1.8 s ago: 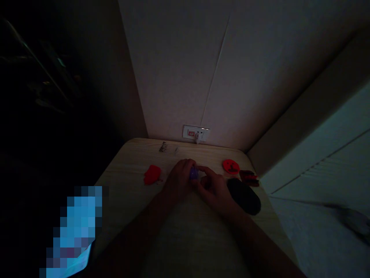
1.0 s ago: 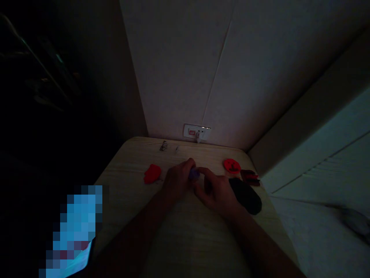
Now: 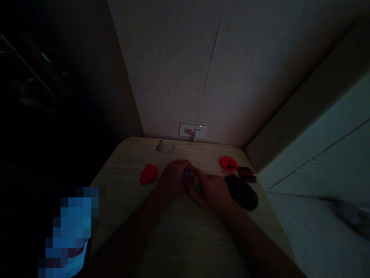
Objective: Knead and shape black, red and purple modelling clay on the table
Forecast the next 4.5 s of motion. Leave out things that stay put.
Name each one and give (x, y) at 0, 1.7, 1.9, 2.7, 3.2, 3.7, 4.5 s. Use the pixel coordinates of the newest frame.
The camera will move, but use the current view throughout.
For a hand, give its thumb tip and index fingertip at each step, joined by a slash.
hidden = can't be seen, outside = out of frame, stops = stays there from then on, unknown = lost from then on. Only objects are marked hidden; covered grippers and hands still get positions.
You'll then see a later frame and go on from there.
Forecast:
purple modelling clay: (188, 174) (192, 167) (190, 163) (190, 172) (194, 174) (191, 175) (193, 179)
left hand: (190, 176)/(190, 175) (194, 173)/(192, 160) (193, 167)/(188, 155) (197, 176)/(194, 167) (195, 174)/(195, 167) (193, 177)/(197, 170) (194, 179)/(195, 175)
right hand: (187, 187)/(187, 169) (79, 244)/(74, 220) (188, 166)/(185, 164) (199, 180)/(193, 169) (192, 178)/(191, 174) (195, 181)/(192, 172) (191, 192)/(186, 179)

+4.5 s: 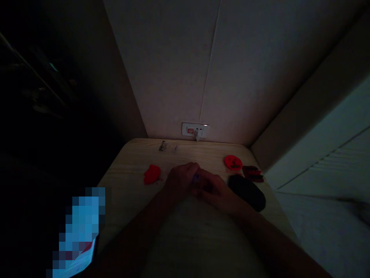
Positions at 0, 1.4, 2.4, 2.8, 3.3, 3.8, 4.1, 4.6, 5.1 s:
purple modelling clay: (196, 178) (195, 171) (194, 173) (197, 175) (198, 180) (195, 181) stops
left hand: (196, 178)/(198, 175) (197, 177)/(196, 168) (197, 175)/(193, 172) (195, 177)/(197, 174) (199, 180)/(198, 176) (203, 189)/(200, 184) (198, 183)/(194, 181) (195, 178)/(195, 174) (197, 179)/(196, 177)
right hand: (193, 192)/(188, 179) (198, 184)/(196, 168) (198, 182)/(195, 171) (194, 187)/(193, 174) (192, 199)/(188, 181) (195, 195)/(193, 186) (196, 189)/(193, 180) (194, 191)/(190, 174) (192, 193)/(192, 177)

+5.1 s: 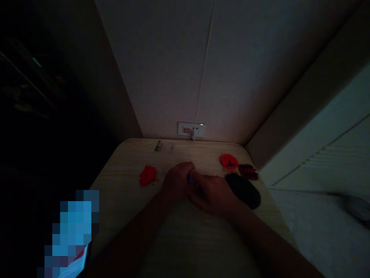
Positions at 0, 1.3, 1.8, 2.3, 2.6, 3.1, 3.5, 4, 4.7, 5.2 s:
purple modelling clay: (191, 178) (193, 177) (193, 174) (193, 176) (193, 178) (194, 180) (191, 173) (192, 173) (189, 171) (189, 178)
left hand: (194, 179)/(193, 176) (195, 175)/(195, 172) (192, 171)/(194, 171) (199, 176)/(196, 168) (197, 180)/(193, 179) (198, 181)/(192, 180) (192, 175)/(193, 170) (192, 175)/(192, 170) (191, 174)/(197, 166) (195, 182)/(193, 180)
right hand: (189, 193)/(189, 176) (190, 192)/(187, 170) (190, 188)/(190, 172) (192, 191)/(189, 169) (193, 191)/(189, 174) (190, 195)/(187, 179) (195, 182)/(193, 169) (192, 184)/(191, 172) (196, 180)/(191, 172) (193, 197)/(187, 181)

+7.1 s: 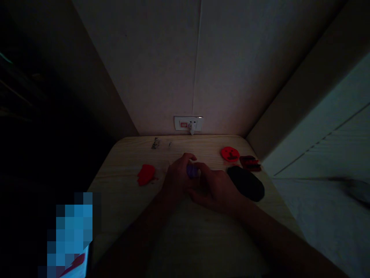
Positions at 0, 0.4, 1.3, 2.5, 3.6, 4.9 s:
purple modelling clay: (192, 171) (192, 172) (193, 170) (200, 164) (207, 165) (194, 179)
left hand: (196, 175)/(195, 161) (193, 172)/(195, 159) (197, 176)/(193, 175) (203, 171)/(199, 159) (201, 165)/(200, 161) (196, 159)/(200, 155)
right hand: (188, 191)/(191, 169) (188, 184)/(187, 172) (192, 180)/(189, 183) (199, 175)/(200, 151) (198, 170)/(203, 156) (203, 169)/(202, 171)

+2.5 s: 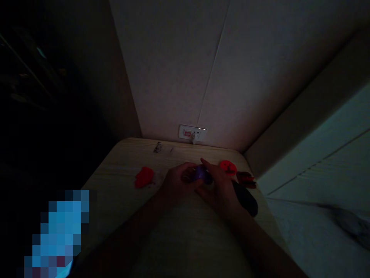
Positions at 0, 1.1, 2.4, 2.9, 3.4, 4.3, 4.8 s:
purple modelling clay: (200, 174) (206, 176) (193, 188) (194, 188) (191, 181) (185, 172) (198, 172)
left hand: (203, 181)/(199, 168) (201, 175)/(200, 171) (198, 168)/(200, 165) (200, 170)/(200, 171) (202, 174)/(199, 177) (185, 158)/(186, 160) (196, 167)/(195, 164)
right hand: (197, 184)/(201, 161) (197, 179)/(203, 167) (203, 179)/(201, 181) (206, 180)/(207, 185) (204, 179)/(203, 174) (190, 187)/(195, 198) (196, 182)/(204, 159)

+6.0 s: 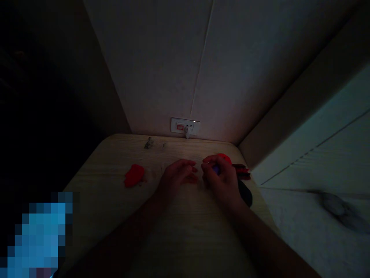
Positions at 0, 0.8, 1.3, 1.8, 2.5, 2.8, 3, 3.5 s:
purple modelling clay: (216, 168) (197, 170) (196, 171) (193, 169) (197, 164) (194, 164) (192, 165) (188, 166)
left hand: (193, 166)/(195, 164) (200, 172)/(199, 176) (203, 177)/(196, 172) (207, 177)/(198, 174) (197, 169)/(197, 173) (194, 163)/(192, 169) (191, 164)/(188, 172) (202, 175)/(196, 162)
right hand: (202, 163)/(204, 162) (205, 159)/(201, 170) (202, 162)/(198, 176) unknown

